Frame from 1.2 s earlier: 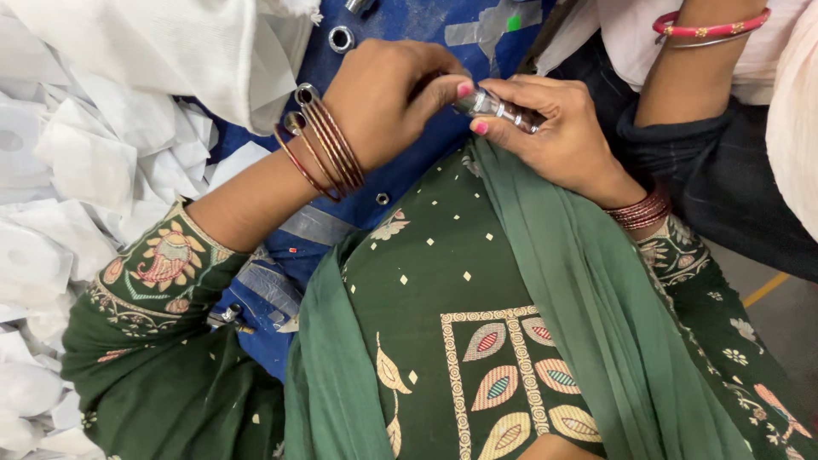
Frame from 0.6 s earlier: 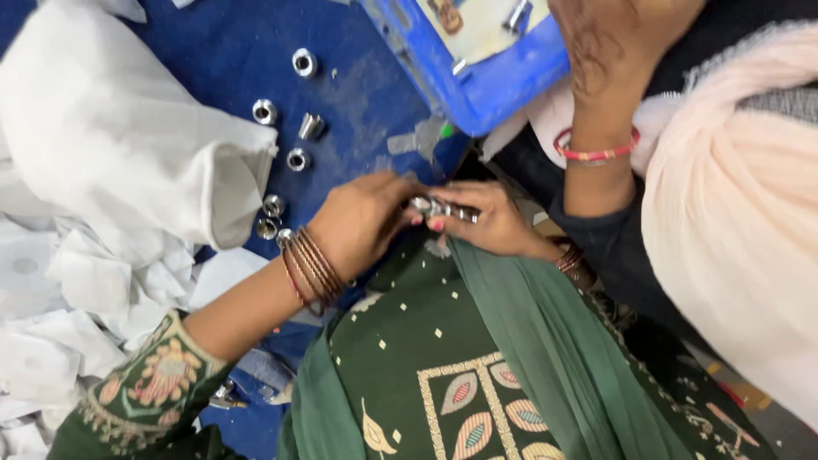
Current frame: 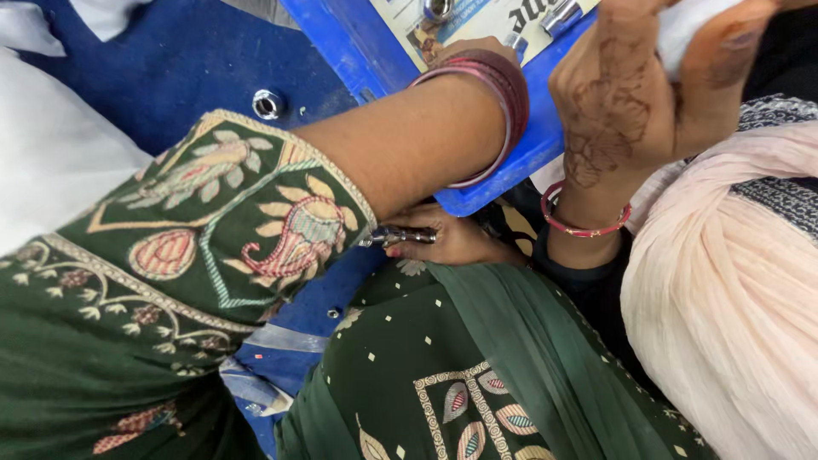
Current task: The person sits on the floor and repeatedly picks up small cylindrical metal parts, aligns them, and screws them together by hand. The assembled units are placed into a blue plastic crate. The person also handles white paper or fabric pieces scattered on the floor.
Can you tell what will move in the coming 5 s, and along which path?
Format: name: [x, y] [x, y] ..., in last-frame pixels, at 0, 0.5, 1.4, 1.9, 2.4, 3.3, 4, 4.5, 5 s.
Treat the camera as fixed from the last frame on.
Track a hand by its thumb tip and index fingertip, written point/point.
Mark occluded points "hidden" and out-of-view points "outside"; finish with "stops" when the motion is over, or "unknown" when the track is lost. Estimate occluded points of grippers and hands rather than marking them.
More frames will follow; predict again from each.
chrome valve body: [401, 235] [389, 229] [416, 224] [401, 209] [392, 153] [398, 138] [406, 142] [398, 157] [404, 152]
chrome threaded sleeve: hidden hidden hidden hidden hidden [327, 166] [302, 150] [309, 177] [317, 208]
left hand: [493, 91]/[505, 73] [602, 39]/[610, 0] outside outside unknown
right hand: [395, 255]/[383, 223] [388, 248]/[377, 216] [409, 237]/[398, 218] [406, 221]/[395, 195] [401, 170]/[391, 152] [401, 156]/[394, 136] [404, 158]/[397, 136] [398, 175]/[392, 151] [405, 172]/[400, 146]

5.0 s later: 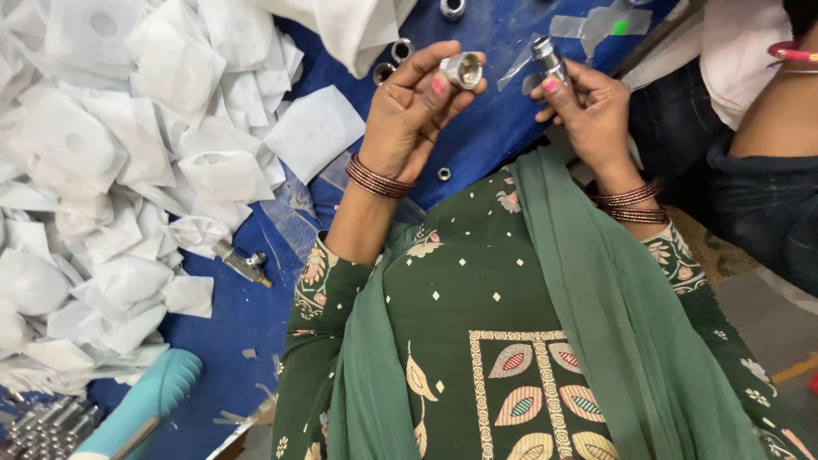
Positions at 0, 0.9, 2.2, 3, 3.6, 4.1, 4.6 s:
chrome valve body: [551, 64] [531, 95] [515, 133] [509, 148] [503, 150] [503, 159] [507, 163]
chrome threaded sleeve: [463, 69] [503, 101] [458, 110] [460, 120] [462, 127] [458, 140] hidden
left hand: [448, 82]/[458, 46] [491, 122]/[498, 94] [475, 117]/[473, 99] [484, 123]/[479, 114] [479, 146]/[489, 120] [483, 157]/[493, 127] [483, 149]/[486, 132]
right hand: [548, 82]/[545, 61] [524, 101]/[506, 90] [505, 150]/[508, 114] [489, 159]/[501, 129] [496, 166]/[493, 153] [499, 175]/[490, 164] [497, 181]/[489, 160]

